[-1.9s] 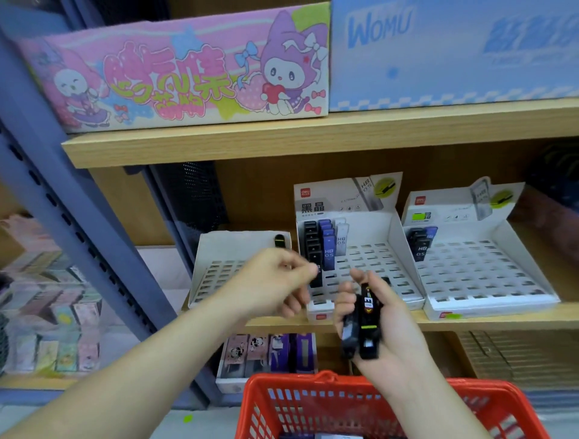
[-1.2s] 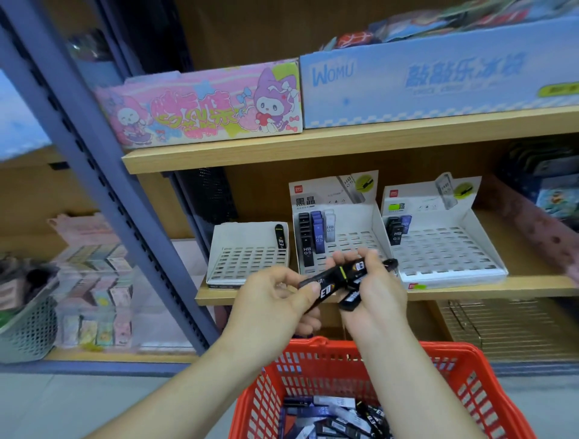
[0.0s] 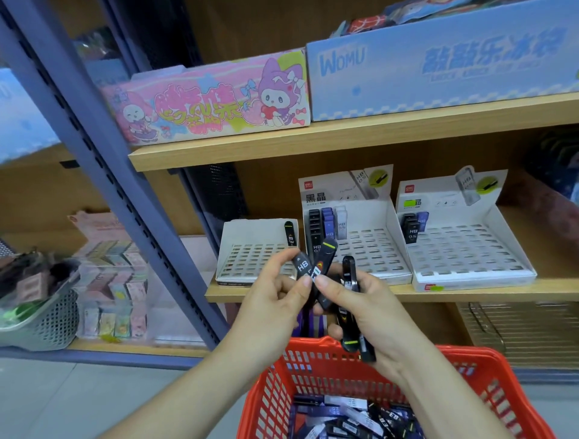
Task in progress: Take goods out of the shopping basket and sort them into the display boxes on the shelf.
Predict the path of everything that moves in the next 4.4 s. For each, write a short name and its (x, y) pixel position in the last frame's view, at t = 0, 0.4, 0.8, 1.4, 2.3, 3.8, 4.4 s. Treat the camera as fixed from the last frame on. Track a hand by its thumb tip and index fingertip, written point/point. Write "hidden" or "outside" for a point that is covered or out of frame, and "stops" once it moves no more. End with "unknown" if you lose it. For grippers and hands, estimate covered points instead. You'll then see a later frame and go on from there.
bunch of black pencil lead cases: (353, 312) (349, 307) (335, 298) (364, 303) (357, 299) (471, 281) (484, 276)
black E3 pencil lead case: (319, 270) (314, 287) (303, 279) (289, 236) hidden (291, 237) (291, 237)
black HB 0.5 pencil lead case: (304, 266) (302, 281) (315, 279) (336, 274) (325, 265) (414, 234) (417, 236)
left hand: (309, 272)/(303, 241) (308, 247)/(318, 248) (305, 258)/(304, 258) (286, 221)/(290, 217) (300, 233)/(304, 222) (414, 221)/(415, 216) (420, 226)/(418, 221)
right hand: (315, 282)/(310, 272) (308, 287)/(308, 270) (302, 279)/(299, 268) (338, 279)/(332, 268) (329, 270)/(330, 270) (464, 251)/(450, 242) (483, 242)/(467, 249)

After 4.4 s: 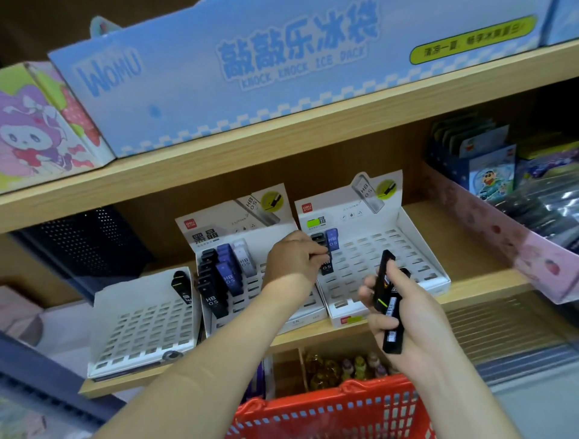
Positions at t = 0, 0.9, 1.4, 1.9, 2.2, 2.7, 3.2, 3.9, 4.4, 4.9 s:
bunch of black pencil lead cases: (390, 303) (351, 329) (318, 344) (294, 357) (279, 367) (258, 367) hidden hidden hidden hidden
black E3 pencil lead case: hidden (305, 272) (162, 274) (175, 295) (178, 299) (176, 299) hidden hidden hidden hidden
black E3 pencil lead case: hidden hidden hidden hidden hidden hidden (219, 322) (155, 305) (169, 305) (172, 314)
black E3 pencil lead case: hidden hidden hidden hidden hidden hidden (264, 370) (288, 368) (286, 366) (253, 347)
left hand: (324, 249)/(324, 242) (290, 261)/(293, 256) (138, 262)/(139, 252) (165, 287)/(167, 279) (169, 290)/(177, 280) (171, 281)/(173, 271) (213, 307)/(220, 308) (142, 281)/(144, 275) (162, 289)/(168, 281) (171, 295)/(176, 287)
right hand: (383, 261)/(369, 272) (314, 279)/(311, 282) (303, 298)/(285, 295) (279, 307)/(259, 303) (263, 311)/(241, 311) (230, 333)/(227, 325) (214, 320)/(219, 320) (278, 324)/(264, 323) (273, 325)/(267, 307) (244, 332)/(255, 300)

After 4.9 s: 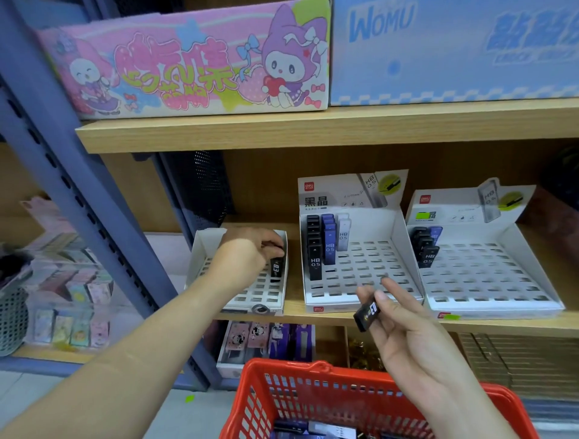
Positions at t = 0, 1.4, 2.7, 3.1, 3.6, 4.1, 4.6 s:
black E3 pencil lead case: (370, 313) (307, 316) (276, 270) (279, 271) stops
left hand: (279, 247)/(283, 241) (274, 247)/(273, 229) (268, 252)/(278, 246) (274, 260)/(283, 254) (281, 249)/(292, 245) outside outside
right hand: (372, 297)/(373, 272) (296, 288)/(304, 277) (286, 314)/(280, 308) (283, 309)/(279, 305) (322, 345)/(311, 329) outside outside

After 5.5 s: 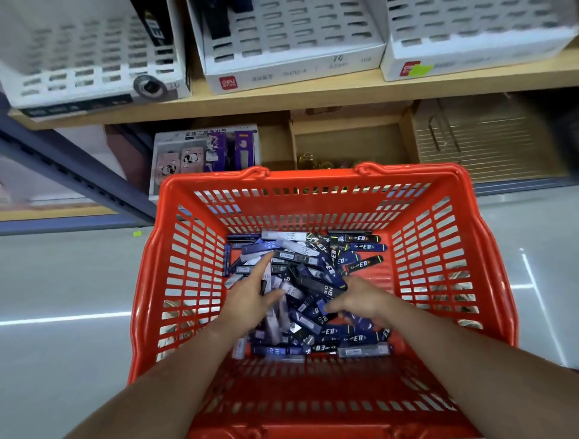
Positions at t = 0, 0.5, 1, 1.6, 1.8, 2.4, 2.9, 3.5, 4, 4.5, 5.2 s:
bunch of blue and clear pencil lead cases: (337, 288) (321, 290) (306, 260) (315, 248) (346, 241) (378, 135) (395, 115) outside (436, 5) (415, 26) (399, 29)
clear HB pencil lead case: hidden (261, 255) (267, 235) (254, 153) (212, 92) (228, 42) outside outside outside outside outside
black HB 0.5 pencil lead case: hidden hidden hidden hidden hidden hidden (301, 88) outside outside outside outside
left hand: (282, 289)/(272, 249) (278, 254)/(248, 226) (275, 220)/(277, 212) (232, 108)/(231, 89) (193, 19)/(197, 0) outside outside outside outside outside outside
right hand: (329, 313)/(332, 289) (298, 286)/(296, 273) (270, 270)/(268, 247) (251, 276)/(255, 254) (279, 261)/(267, 217) (262, 143)/(301, 129) (301, 131)/(351, 122) outside (372, 14)/(382, 14) (355, 34)/(364, 35) (331, 42)/(342, 36)

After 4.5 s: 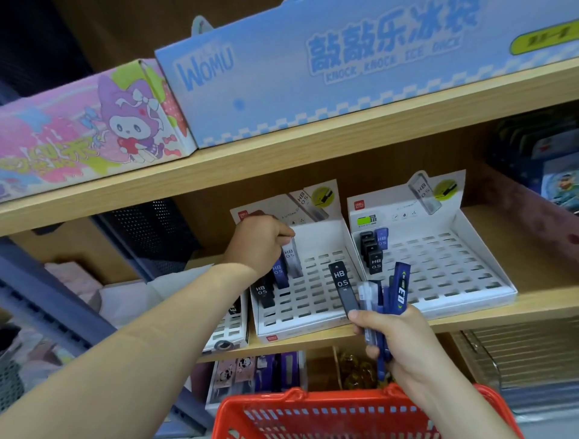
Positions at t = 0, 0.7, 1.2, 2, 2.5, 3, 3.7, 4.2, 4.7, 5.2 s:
bunch of blue and clear pencil lead cases: (385, 308) (372, 317) (376, 320) (455, 296) (455, 305) (457, 305) (422, 324) (462, 312) (481, 303) (485, 306)
black HB 0.5 pencil lead case: (345, 290) (324, 305) (248, 290) (371, 260) (376, 266) stops
clear HB pencil lead case: hidden hidden (352, 316) (430, 292) (429, 304) (426, 299) (374, 302) (382, 246) (399, 232) (400, 235)
left hand: (279, 238)/(294, 230) (313, 284)/(321, 272) (238, 280)/(243, 272) (363, 248)/(367, 237) (370, 246)/(376, 236) (378, 255)/(381, 240) (356, 279)/(350, 280) (370, 232)/(375, 224) (403, 219)/(401, 213) (388, 227)/(396, 224)
right hand: (347, 315)/(354, 312) (330, 329)/(337, 320) (340, 314)/(338, 306) (417, 277)/(417, 283) (420, 282)/(414, 291) (421, 287)/(413, 289) (389, 294)/(374, 301) (427, 288)/(424, 293) (448, 275)/(446, 285) (450, 278)/(449, 284)

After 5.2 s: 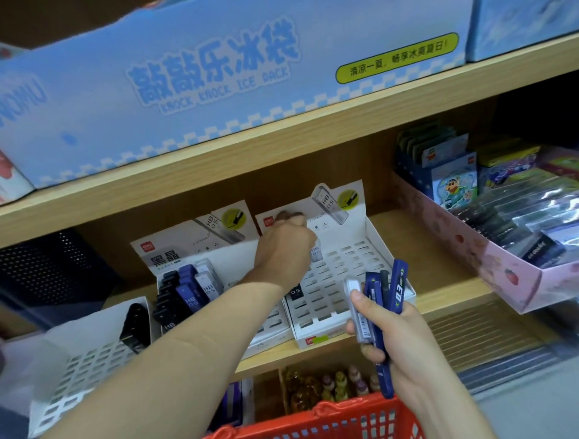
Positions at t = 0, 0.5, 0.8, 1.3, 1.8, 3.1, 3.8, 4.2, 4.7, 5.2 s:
bunch of blue and clear pencil lead cases: (380, 317) (382, 317) (377, 318) (388, 318) (386, 318) (342, 301) (220, 357) (174, 381) (120, 389) (133, 379)
clear HB pencil lead case: hidden (355, 304) (344, 297) (314, 250) (314, 253) stops
blue E3 pencil lead case: hidden hidden hidden hidden hidden (279, 355) (160, 380) (121, 398) (46, 355) (51, 364)
left hand: (303, 243)/(311, 238) (343, 277)/(361, 261) (332, 268)/(327, 263) (304, 236)/(304, 232) (310, 238)/(312, 233) (256, 347)/(270, 338) (121, 369)/(134, 354) (93, 383)/(100, 375) (21, 349)/(41, 330) (28, 354)/(51, 336)
right hand: (348, 292)/(350, 298) (351, 290)/(341, 294) (349, 281)/(333, 294) (361, 291)/(353, 293) (361, 300)/(350, 291) (306, 295)/(305, 299) (183, 388)/(190, 375) (134, 417)/(145, 406) (109, 410)/(93, 396) (127, 399)/(109, 402)

